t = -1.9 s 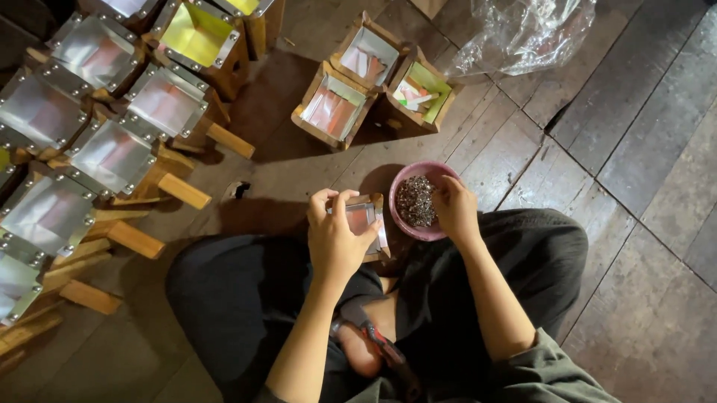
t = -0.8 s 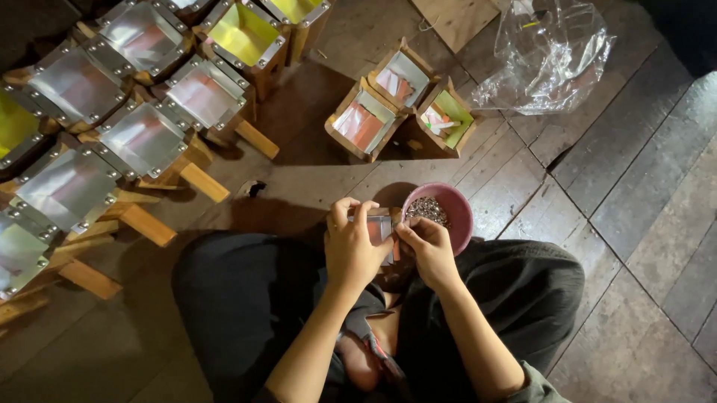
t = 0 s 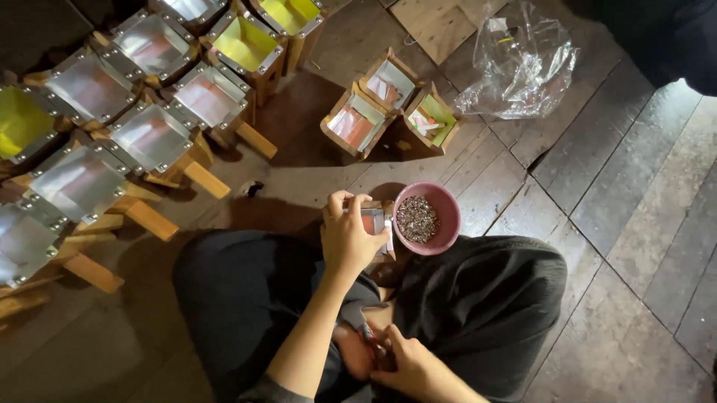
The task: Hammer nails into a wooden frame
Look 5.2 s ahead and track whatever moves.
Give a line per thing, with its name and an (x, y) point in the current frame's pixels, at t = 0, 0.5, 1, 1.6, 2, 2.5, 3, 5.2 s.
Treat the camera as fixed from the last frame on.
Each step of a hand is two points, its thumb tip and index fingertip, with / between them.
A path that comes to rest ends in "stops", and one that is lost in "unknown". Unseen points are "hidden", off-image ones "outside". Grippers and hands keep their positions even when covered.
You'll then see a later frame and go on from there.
wooden box frame with metal lining: (373, 224) (373, 225) (372, 225) (372, 227) (371, 228) (376, 231) (359, 238) (361, 233)
claw hammer with red and black handle: (376, 339) (470, 265) (458, 247) (481, 267) (442, 265) (381, 347) (370, 347) (370, 347)
left hand: (385, 230)/(366, 205) (385, 233)/(368, 204) (384, 236)/(367, 206) (387, 243)/(366, 203) (389, 234)/(362, 193) (383, 202)/(391, 198) (333, 245)/(352, 214) (334, 238)/(333, 229)
right hand: (372, 379)/(378, 340) (453, 298)/(462, 262) (442, 269)/(460, 236) (453, 278)/(476, 262) (431, 293)/(435, 272) (385, 384)/(380, 367) (389, 289)/(393, 273) unknown

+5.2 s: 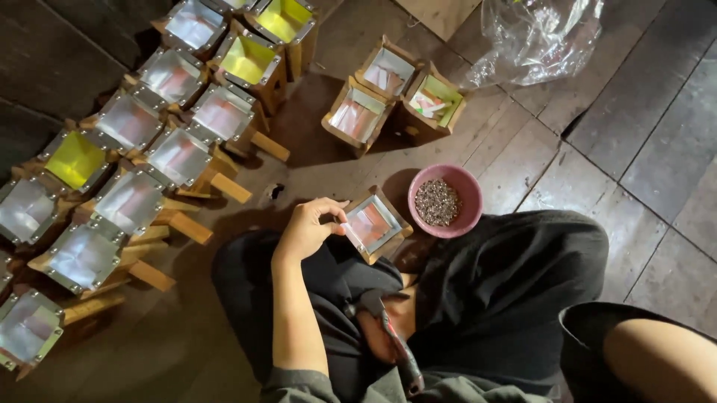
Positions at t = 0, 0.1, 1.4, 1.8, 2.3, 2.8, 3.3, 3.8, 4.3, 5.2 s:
claw hammer with red and black handle: (390, 330) (390, 330) (390, 332) (395, 331) (402, 280) (409, 290) (405, 313) (393, 337) stops
left hand: (348, 231)/(345, 222) (347, 230)/(344, 223) (337, 230)/(335, 226) (338, 230)/(341, 228) (330, 233)/(344, 229) (340, 228)/(345, 235) (346, 233)/(344, 226) (352, 229)/(342, 221) (348, 226)/(344, 226) (351, 238)/(326, 231)

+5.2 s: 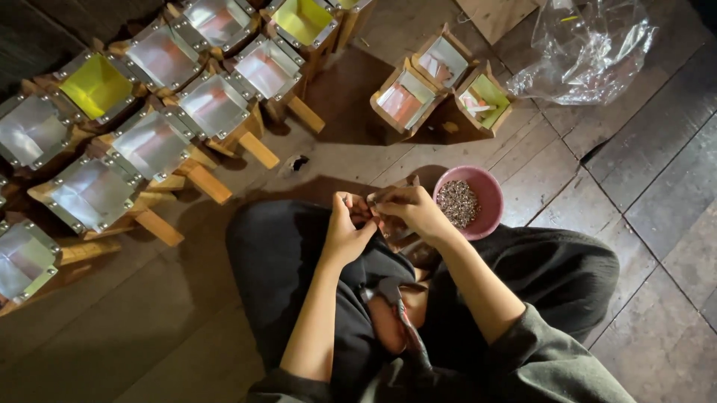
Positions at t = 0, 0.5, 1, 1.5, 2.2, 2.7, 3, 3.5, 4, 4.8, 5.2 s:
claw hammer with red and black handle: (404, 321) (404, 321) (407, 317) (458, 254) (408, 238) (410, 239) (445, 285) (409, 317) stops
left hand: (379, 218)/(355, 206) (378, 215)/(355, 205) (379, 213)/(358, 206) (378, 215)/(357, 206) (407, 252)/(365, 196) (406, 251)/(366, 199) (390, 236)/(365, 196) (373, 210)/(360, 201) (376, 210)/(356, 202) (403, 241)/(395, 240) (405, 243)/(401, 241)
right hand: (376, 210)/(377, 212) (380, 212)/(383, 212) (417, 356)/(412, 325) (441, 284)/(455, 253) (416, 273)/(413, 244) (420, 274)/(416, 246) (435, 313)/(435, 293) (416, 332)/(417, 297) (400, 220)/(403, 218) (427, 232)/(424, 228) (425, 234)/(430, 226)

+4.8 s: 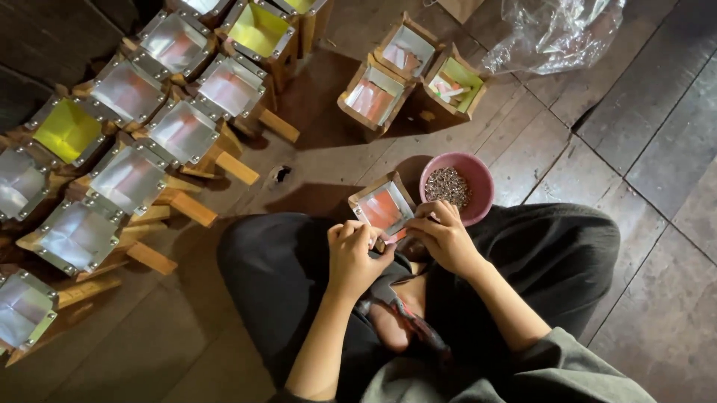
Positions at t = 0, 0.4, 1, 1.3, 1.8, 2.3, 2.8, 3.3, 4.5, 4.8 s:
claw hammer with red and black handle: (408, 318) (408, 318) (408, 318) (408, 318) (408, 318) (408, 318) (414, 312) (530, 247) (425, 317) (412, 307)
left hand: (387, 242)/(378, 242) (390, 244)/(384, 242) (407, 239)/(395, 238) (395, 207)/(399, 213) (420, 196)/(415, 193) (420, 198)/(417, 195) (420, 202)/(419, 195) (424, 206)/(427, 200) (416, 218)/(414, 180) (410, 209)/(395, 184)
right hand: (410, 230)/(407, 226) (411, 231)/(415, 223) (411, 215)/(417, 195) (412, 213)/(420, 191) (411, 213)/(418, 192) (414, 216)/(419, 197) (423, 345)/(414, 331) (507, 289)/(530, 249) (434, 348)/(433, 324) (427, 313)/(429, 292)

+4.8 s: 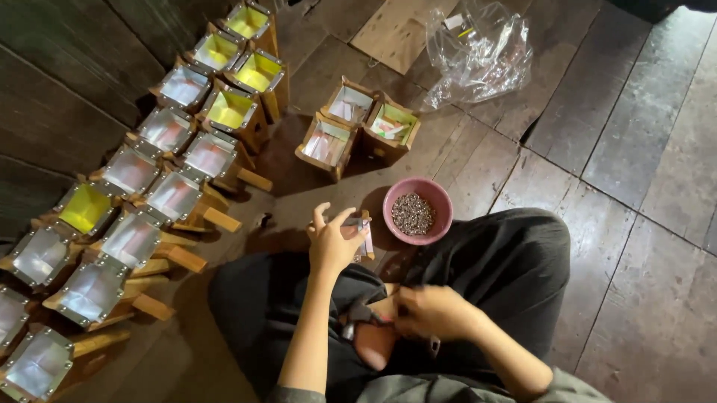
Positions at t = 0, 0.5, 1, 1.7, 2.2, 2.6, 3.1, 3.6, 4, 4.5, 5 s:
claw hammer with red and black handle: (384, 320) (386, 328) (386, 328) (386, 328) (386, 328) (386, 328) (381, 328) (421, 238) (410, 230) (414, 249) (397, 326)
left hand: (367, 231)/(354, 212) (367, 233)/(353, 215) (368, 234)/(355, 215) (367, 234)/(354, 214) (367, 234)/(353, 215) (366, 233)/(353, 215) (367, 233)/(355, 215) (367, 235)/(355, 214) (369, 238)/(354, 216) (367, 234)/(353, 213) (329, 229)/(339, 211)
right hand: (394, 322)/(396, 304) (379, 209)/(373, 205) (422, 216)/(423, 214) (428, 200)/(430, 193) (372, 223)/(373, 221) (365, 223)/(371, 225) (391, 358)/(392, 328) (424, 271)/(427, 249) (416, 262)/(415, 231) (422, 284)/(420, 257) (410, 356)/(402, 332)

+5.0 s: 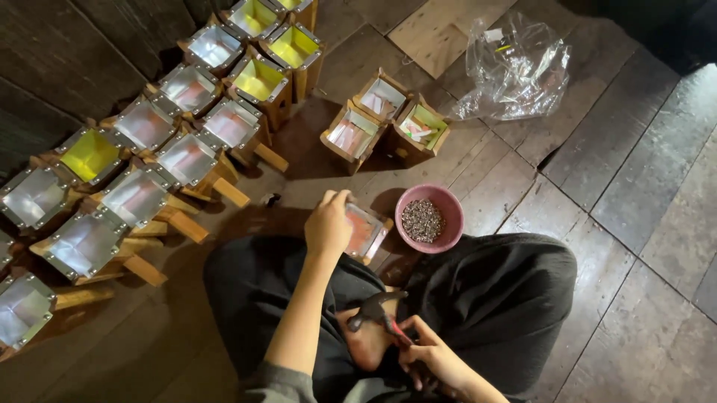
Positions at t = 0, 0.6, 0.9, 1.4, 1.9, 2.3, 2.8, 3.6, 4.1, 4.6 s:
claw hammer with red and black handle: (395, 329) (388, 345) (388, 345) (379, 331) (392, 321) (403, 283) (388, 284) (382, 333) (374, 327) (374, 327)
left hand: (340, 219)/(352, 203) (414, 285)/(438, 257) (384, 287)/(393, 272) (329, 245)/(332, 241) (331, 246)/(333, 240) (333, 247)/(335, 239) (333, 248)/(334, 242) (339, 245)/(333, 232) (342, 241)/(335, 236) (332, 238)/(333, 239)
right hand: (402, 361)/(397, 336) (443, 287)/(438, 287) (406, 288)/(408, 270) (382, 363)/(394, 344) (402, 344)/(396, 334) (406, 316)/(410, 282) (389, 305)/(394, 275) (386, 347)/(384, 344) (416, 224)/(418, 218) (422, 221)/(424, 215)

